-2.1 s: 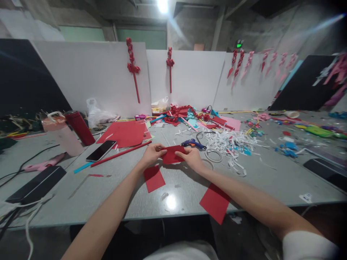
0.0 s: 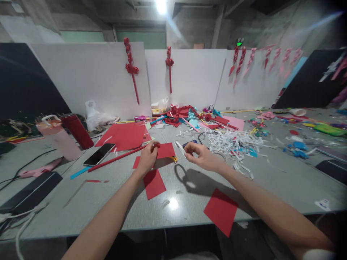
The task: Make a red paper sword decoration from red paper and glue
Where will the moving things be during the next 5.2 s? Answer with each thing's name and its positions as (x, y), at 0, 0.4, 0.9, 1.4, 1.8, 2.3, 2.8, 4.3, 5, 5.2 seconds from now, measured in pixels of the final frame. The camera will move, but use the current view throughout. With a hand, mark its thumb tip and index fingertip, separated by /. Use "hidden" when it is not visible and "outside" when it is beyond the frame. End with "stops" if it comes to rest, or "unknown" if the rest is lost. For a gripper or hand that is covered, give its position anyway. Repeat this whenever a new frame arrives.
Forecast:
red paper rectangle with taped edge: (165, 150) (169, 150) (173, 157) (173, 156) (173, 156) (174, 160) (173, 156) (170, 154) (171, 149) (172, 147)
white tape roll: (182, 149) (176, 152) (174, 153) (172, 153) (171, 155) (174, 153) (172, 156) (169, 155) (179, 151) (178, 155)
left hand: (157, 148)/(161, 145) (166, 151)/(170, 148) (170, 154)/(172, 158) (171, 153)/(172, 157) (171, 152)/(172, 157) (174, 154)/(173, 159) (171, 151)/(173, 151) (168, 149)/(169, 153) (165, 148)/(166, 148) (171, 152)/(172, 152)
right hand: (185, 155)/(187, 156) (184, 154)/(180, 155) (181, 155)/(177, 154) (178, 162)/(176, 164) (179, 162)/(175, 161) (179, 160)/(177, 164) (177, 162)/(172, 163) (179, 163)/(172, 160) (179, 154)/(177, 156) (177, 157)/(174, 158)

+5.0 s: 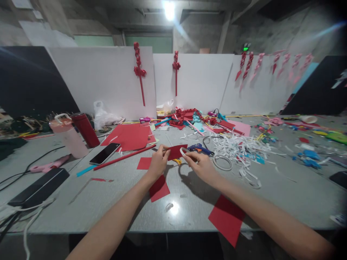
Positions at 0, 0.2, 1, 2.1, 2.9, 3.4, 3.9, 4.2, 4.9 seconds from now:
red paper rectangle with taped edge: (176, 152) (177, 149) (179, 155) (179, 159) stops
white tape roll: (185, 155) (184, 158) (196, 151) (190, 157) (190, 157) (191, 157) (191, 156) (192, 155) (194, 155)
left hand: (170, 151)/(171, 150) (176, 155)/(177, 154) (176, 154)/(177, 154) (180, 158)/(182, 159) (180, 159)/(182, 159) (180, 159)/(182, 159) stops
right hand: (185, 157)/(182, 159) (183, 160)/(179, 161) (186, 158)/(188, 152) (184, 160)/(185, 164) (184, 161)/(185, 165) (184, 160)/(185, 164) (184, 161)/(186, 164) (185, 160)/(187, 163) (186, 160)/(190, 165)

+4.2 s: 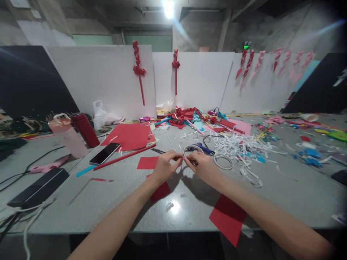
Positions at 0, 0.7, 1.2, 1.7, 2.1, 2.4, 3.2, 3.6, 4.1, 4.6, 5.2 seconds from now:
red paper rectangle with taped edge: (179, 159) (180, 159) (180, 160) (181, 161) (181, 164) (180, 164) (181, 166) (180, 163) stops
left hand: (181, 159)/(184, 159) (182, 159)/(185, 160) (182, 160)/(185, 160) (182, 159)/(184, 159) (182, 159)/(183, 160) (181, 157)/(182, 159) (179, 153)/(177, 155) (178, 153)/(177, 154) (178, 152)/(177, 155) (177, 150)/(175, 155) (174, 147)/(174, 152)
right hand: (185, 160)/(187, 163) (186, 159)/(190, 164) (186, 159)/(190, 165) (186, 160)/(190, 165) (185, 161)/(188, 165) (185, 161)/(187, 165) (184, 160)/(186, 164) (187, 158)/(190, 162) (189, 156)/(192, 158) (189, 154)/(194, 160) (189, 153)/(192, 159)

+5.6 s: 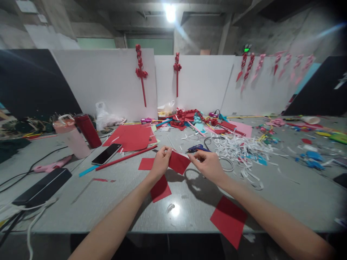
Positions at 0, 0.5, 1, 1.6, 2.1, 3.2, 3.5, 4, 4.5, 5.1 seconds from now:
red paper rectangle with taped edge: (179, 162) (176, 159) (175, 159) (177, 159) (177, 159) (180, 161) (182, 163) (185, 162) (183, 163) (181, 174)
white tape roll: (197, 158) (196, 158) (197, 157) (199, 156) (199, 156) (199, 154) (199, 155) (201, 155) (189, 156) (184, 164)
left hand: (173, 147)/(172, 154) (169, 146)/(168, 152) (168, 145)/(166, 151) (169, 145)/(167, 151) (168, 146)/(167, 152) (175, 151)/(175, 156) (178, 152)/(176, 158) (178, 153)/(175, 159) (169, 161)/(178, 155) (186, 163)/(188, 165)
right hand: (189, 155)/(193, 163) (189, 155)/(195, 163) (190, 153)/(195, 161) (192, 151)/(196, 160) (192, 151)/(196, 159) (196, 150)/(197, 160) (196, 151)/(194, 159) (198, 150)/(195, 157) (195, 153)/(195, 162) (189, 159)/(191, 167)

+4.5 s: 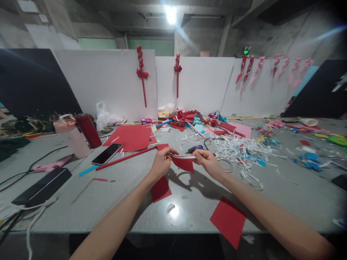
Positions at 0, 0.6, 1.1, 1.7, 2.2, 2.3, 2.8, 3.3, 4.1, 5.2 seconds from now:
red paper rectangle with taped edge: (183, 163) (181, 174) (181, 175) (159, 152) (161, 152) (161, 152) (169, 157) (172, 159) (170, 161) (169, 159)
white tape roll: (190, 157) (185, 164) (180, 164) (153, 142) (155, 142) (156, 142) (166, 145) (170, 146) (169, 147) (166, 147)
yellow utility knife: hidden hidden hidden (170, 159) (178, 153) (186, 153) (188, 145) (181, 152) (181, 153) (183, 150)
left hand: (170, 161)/(179, 156) (186, 163)/(188, 166) (185, 164)/(185, 167) (155, 143)/(156, 145) (156, 143)/(158, 145) (158, 144)/(159, 145) (166, 148)/(168, 148) (170, 150)/(170, 153) (169, 150)/(168, 157) (168, 148)/(167, 154)
right hand: (195, 153)/(195, 162) (190, 160)/(192, 167) (189, 157)/(188, 158) (171, 161)/(174, 157) (189, 157)/(187, 155) (197, 156)/(196, 156) (193, 150)/(190, 150) (188, 158)/(183, 154) stops

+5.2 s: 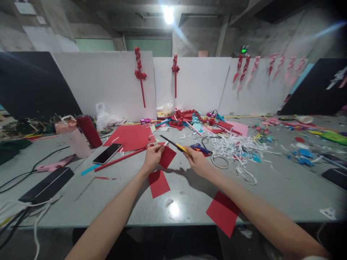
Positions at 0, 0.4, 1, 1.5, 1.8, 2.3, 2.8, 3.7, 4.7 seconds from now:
red paper rectangle with taped edge: (167, 157) (165, 154) (171, 162) (173, 163) (174, 164) (173, 166) (164, 154) (179, 159) (185, 163)
white tape roll: (164, 145) (162, 143) (180, 155) (184, 152) (187, 151) (202, 145) (176, 182) (170, 184) (170, 184)
yellow utility knife: (180, 147) (181, 154) (181, 166) stops
left hand: (166, 146)/(166, 152) (162, 145)/(164, 145) (170, 158)/(177, 159) (176, 157)/(179, 153) (177, 157)/(178, 155) (175, 159)/(178, 160) (164, 145)/(163, 145) (173, 151)/(172, 153) (179, 156)/(178, 159)
right hand: (185, 153)/(181, 151) (186, 159)/(186, 159) (180, 159)/(176, 152) (182, 157)/(180, 157) (183, 156)/(182, 157) (194, 145)/(193, 148) (177, 183)/(176, 182) (187, 150)/(187, 154) (185, 153)/(183, 157)

